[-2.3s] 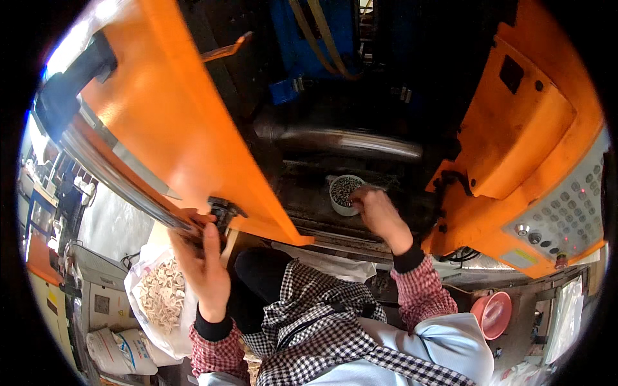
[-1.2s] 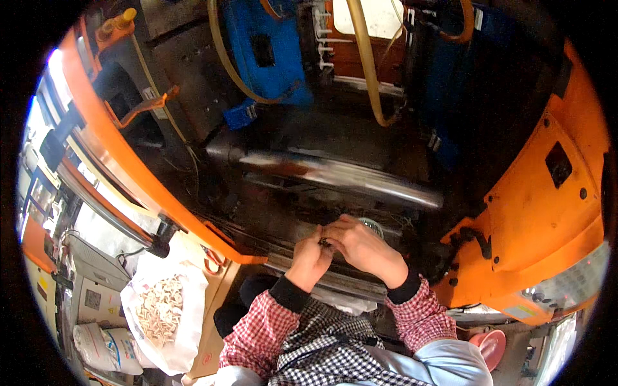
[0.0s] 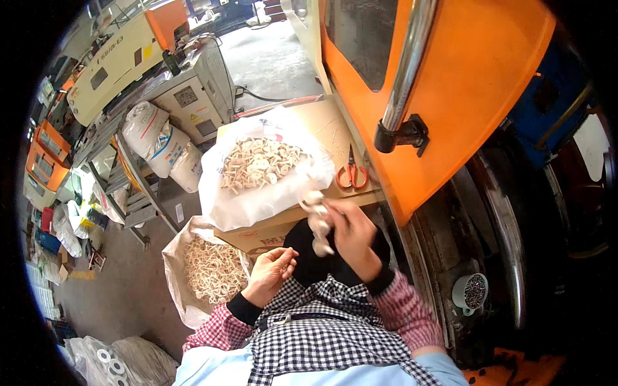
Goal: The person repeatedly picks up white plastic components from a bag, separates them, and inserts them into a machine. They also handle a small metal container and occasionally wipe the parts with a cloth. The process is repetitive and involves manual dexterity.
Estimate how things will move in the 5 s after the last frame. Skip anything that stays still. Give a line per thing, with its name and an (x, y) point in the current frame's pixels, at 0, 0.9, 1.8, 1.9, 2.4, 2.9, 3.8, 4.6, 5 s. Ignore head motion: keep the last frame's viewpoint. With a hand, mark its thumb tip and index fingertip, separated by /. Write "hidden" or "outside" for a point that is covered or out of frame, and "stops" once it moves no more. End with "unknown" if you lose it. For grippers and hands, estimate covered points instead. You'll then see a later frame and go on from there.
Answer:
handful of small metal pins: hidden (479, 240) (445, 249) (444, 248) (434, 247) (454, 227) hidden hidden hidden
left hand: (289, 250)/(295, 254) (488, 216)/(485, 233) (453, 236)/(460, 242) (452, 237)/(459, 242) (443, 232)/(447, 242) (465, 204)/(464, 221) (468, 213)/(466, 231) (451, 225)/(452, 241) (458, 224)/(465, 229)
right hand: (333, 210)/(332, 201) (493, 248)/(496, 240) (557, 144)/(556, 147) (556, 145)/(556, 147) (551, 146)/(552, 144) (505, 181)/(504, 180) (572, 151)/(572, 151) (562, 139)/(564, 137) (552, 143)/(556, 138)

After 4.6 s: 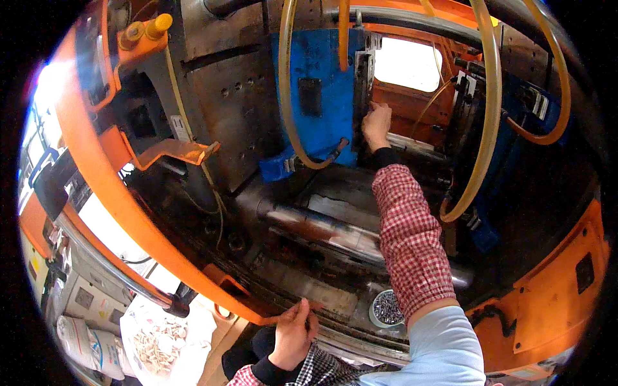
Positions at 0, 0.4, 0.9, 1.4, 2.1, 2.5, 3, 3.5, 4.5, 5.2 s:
orange sliding machine door with window and handle: (116, 207) (116, 207) (116, 207) (116, 207) (116, 207) (116, 207) (116, 207) (116, 207) (116, 207) (111, 192)
handful of small metal pins: hidden hidden (321, 320) (316, 303) (310, 323) (311, 322) (307, 319) (381, 311) hidden hidden
left hand: (304, 300)/(320, 307) (305, 299)/(318, 293) (320, 302)/(328, 310) (313, 282)/(327, 290) (307, 305)/(319, 301) (309, 305)/(321, 305) (305, 299)/(318, 302) (382, 298)/(388, 309) (157, 287)/(128, 273) (157, 278)/(143, 273)
right hand: (369, 109)/(371, 103) (343, 139)/(346, 128) (331, 309)/(333, 297) (329, 291)/(328, 283) (373, 86)/(377, 86) (369, 90)/(372, 84) (323, 226)/(325, 220) (392, 308)/(392, 302) (383, 91)/(385, 92) (373, 67)/(378, 65)

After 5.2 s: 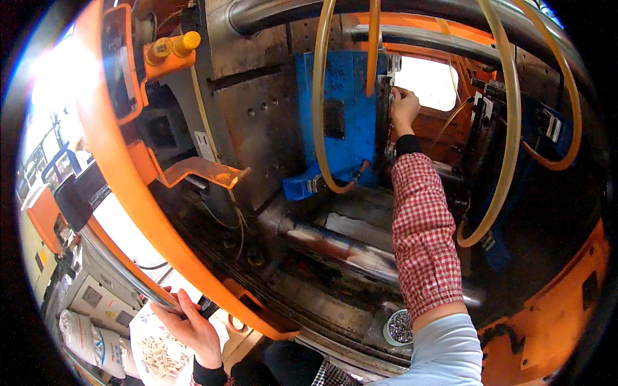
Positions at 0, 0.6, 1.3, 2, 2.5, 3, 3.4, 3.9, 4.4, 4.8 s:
orange sliding machine door with window and handle: (135, 207) (143, 204) (144, 202) (166, 218) (217, 352) (295, 350) (216, 384) (122, 328) stops
white plastic runner with round discs: hidden hidden hidden hidden (202, 352) (202, 352) (198, 347) (194, 341) outside outside
left hand: (177, 291)/(162, 286) (178, 291)/(167, 287) (178, 291)/(168, 287) (185, 292)/(191, 297) outside/(416, 378) unknown
right hand: (392, 90)/(397, 88) (399, 118)/(397, 106) (392, 141)/(390, 129) (348, 215)/(347, 220) outside outside (282, 374)/(271, 374) (202, 339)/(200, 334) outside outside

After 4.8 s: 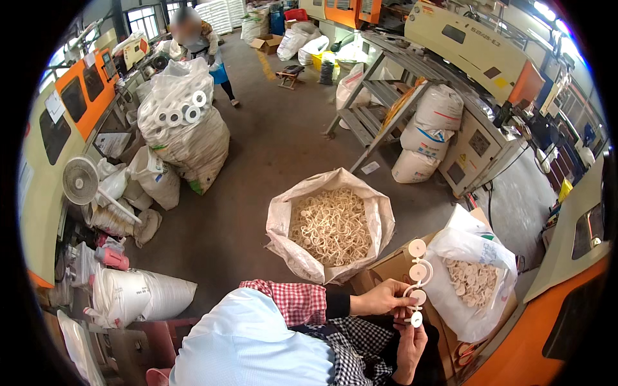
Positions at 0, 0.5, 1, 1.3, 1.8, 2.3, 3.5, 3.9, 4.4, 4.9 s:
white plastic runner with round discs: (418, 284) (420, 293) (419, 279) (422, 282) (426, 289) (420, 290) (432, 305) (435, 310) (429, 309) (429, 310)
left hand: (417, 301)/(417, 305) (414, 306)/(416, 308) (412, 293)/(416, 299) (414, 296)/(416, 302) (418, 301)/(419, 306) (413, 305)/(412, 308) (420, 317)/(413, 322) (422, 324)/(415, 332) stops
right hand: (411, 322)/(407, 312) (419, 325)/(408, 321) (429, 318)/(413, 307) (423, 322)/(411, 314) (430, 322)/(432, 316) (427, 320)/(416, 327) (425, 323)/(426, 315) (421, 332)/(431, 326) (421, 332)/(422, 324) (428, 334)/(419, 337)

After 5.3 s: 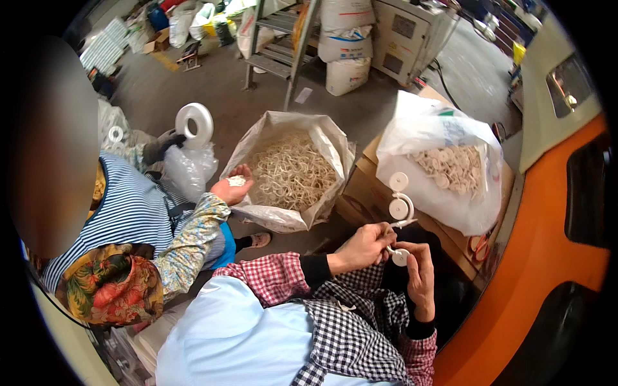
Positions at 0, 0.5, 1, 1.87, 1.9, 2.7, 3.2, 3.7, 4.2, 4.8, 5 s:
white plastic runner with round discs: (400, 221) (394, 227) (394, 224) (388, 211) (387, 212) (389, 210) (404, 228) (377, 218) (394, 225) (378, 198) (394, 214)
left hand: (392, 233)/(391, 242) (391, 238)/(390, 249) (389, 236)/(387, 246) (384, 226)/(385, 234) (384, 226)/(386, 234) (378, 223)/(375, 221) (386, 229)/(380, 207) (385, 221)/(388, 230) (389, 240)/(388, 233) (384, 208)/(386, 216) (398, 227)/(395, 233)
right hand: (407, 257)/(402, 249) (407, 255)/(393, 250) (392, 264)/(407, 245) (403, 239)/(405, 235) (400, 243)/(406, 233) (461, 171)/(462, 169) (426, 220)/(422, 214) (410, 232)/(408, 221) (408, 234)/(406, 242) (440, 190)/(434, 187) (404, 230)/(395, 223)

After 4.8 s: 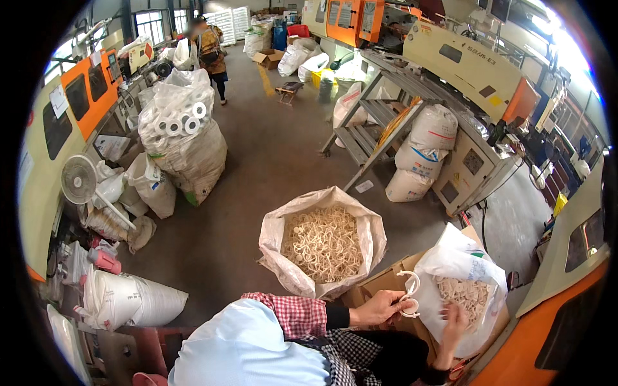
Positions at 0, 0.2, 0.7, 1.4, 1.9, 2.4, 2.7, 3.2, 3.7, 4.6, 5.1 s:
white plastic runner with round discs: (409, 294) (416, 311) (413, 320) (407, 320) (412, 340) outside outside hidden outside outside outside
left hand: (411, 304)/(408, 311) (416, 321)/(409, 326) (414, 324)/(410, 335) (406, 320)/(409, 328) (408, 343)/(407, 342) outside outside unknown
right hand: (454, 307)/(448, 305) (417, 326)/(410, 320) (408, 341)/(421, 325) (392, 344)/(396, 338) (401, 358)/(412, 353) unknown

